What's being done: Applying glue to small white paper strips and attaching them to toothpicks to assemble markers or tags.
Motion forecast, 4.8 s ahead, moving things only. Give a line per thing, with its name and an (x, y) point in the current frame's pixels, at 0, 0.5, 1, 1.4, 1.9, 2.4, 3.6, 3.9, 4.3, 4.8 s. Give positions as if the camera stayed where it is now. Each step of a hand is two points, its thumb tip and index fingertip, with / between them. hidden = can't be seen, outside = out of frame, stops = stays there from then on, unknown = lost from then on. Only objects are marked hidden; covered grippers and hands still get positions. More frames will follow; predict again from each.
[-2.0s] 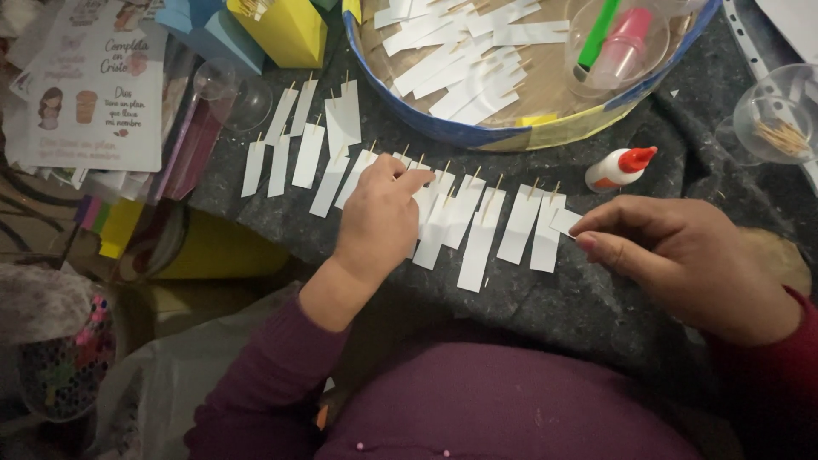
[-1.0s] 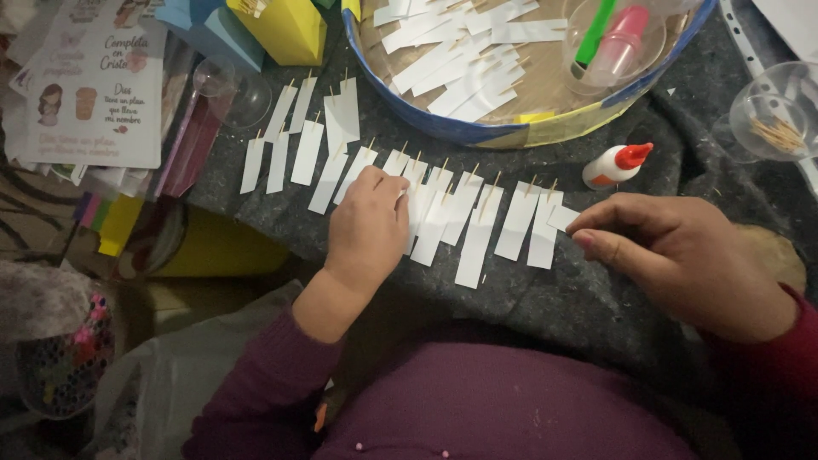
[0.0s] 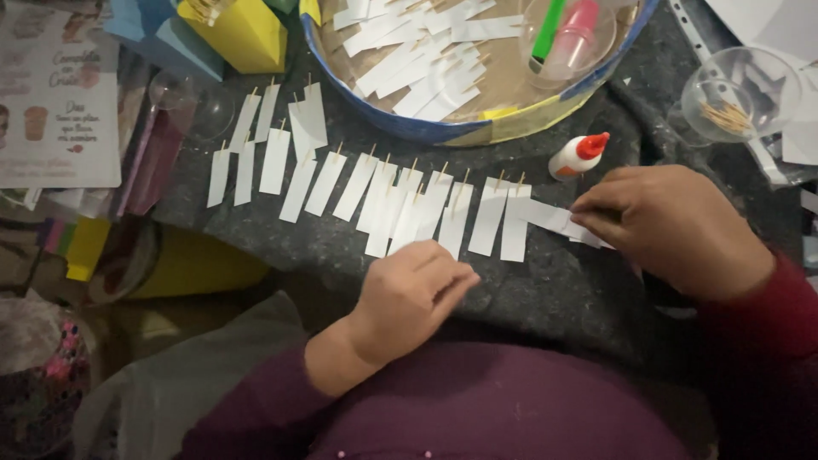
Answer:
stack of white paper strips: (565, 222) (566, 222) (576, 220) (585, 244) (563, 224) (589, 219) (588, 224) (578, 205) (569, 191) (568, 186)
small white paper band: hidden hidden hidden hidden hidden hidden (564, 232) (557, 202) (555, 185) (551, 185)
left hand: (472, 273)/(466, 278) (507, 319)/(489, 320) (520, 267)/(527, 242) (558, 246)/(568, 240) (547, 236)/(556, 224) (567, 237)/(585, 214) (558, 248)/(575, 222) (542, 232)/(533, 217) (546, 209)/(543, 179) (545, 202)/(541, 196)
right hand: (589, 219)/(584, 211) (590, 250)/(597, 215) (604, 244)/(601, 214) (595, 261)/(579, 249) (590, 239)/(582, 232) (592, 232)/(595, 245) (603, 228)/(600, 241) (602, 212)/(596, 228) (589, 217)/(578, 216) (579, 204)/(582, 211)

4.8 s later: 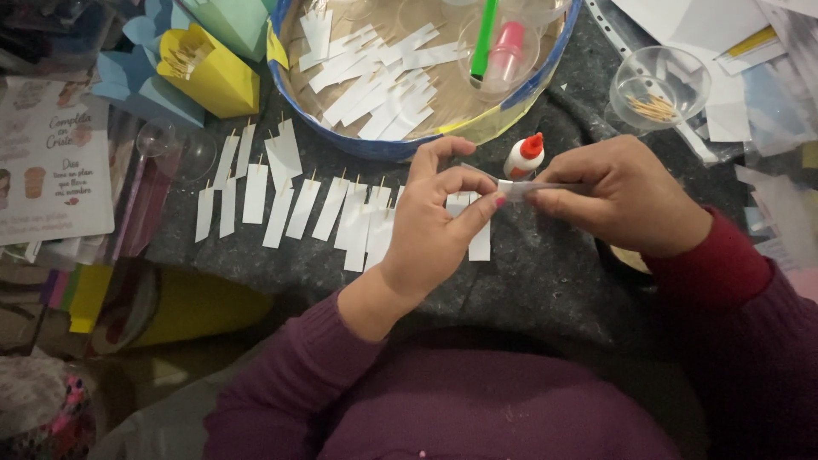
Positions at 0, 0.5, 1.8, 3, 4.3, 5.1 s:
stack of white paper strips: (519, 188) (515, 191) (549, 149) (516, 215) (511, 220) (505, 222)
small white paper band: (504, 188) (501, 188) (555, 227) stops
left hand: (499, 203)/(495, 199) (498, 200)/(496, 197) (537, 245)/(535, 230) (509, 233)/(535, 227) (500, 219)/(524, 232) (506, 232)/(511, 237)
right hand: (531, 203)/(536, 210) (529, 200)/(530, 208) (587, 176)/(582, 167) (556, 185)/(551, 151) (550, 207)/(542, 185) (528, 185)/(533, 152)

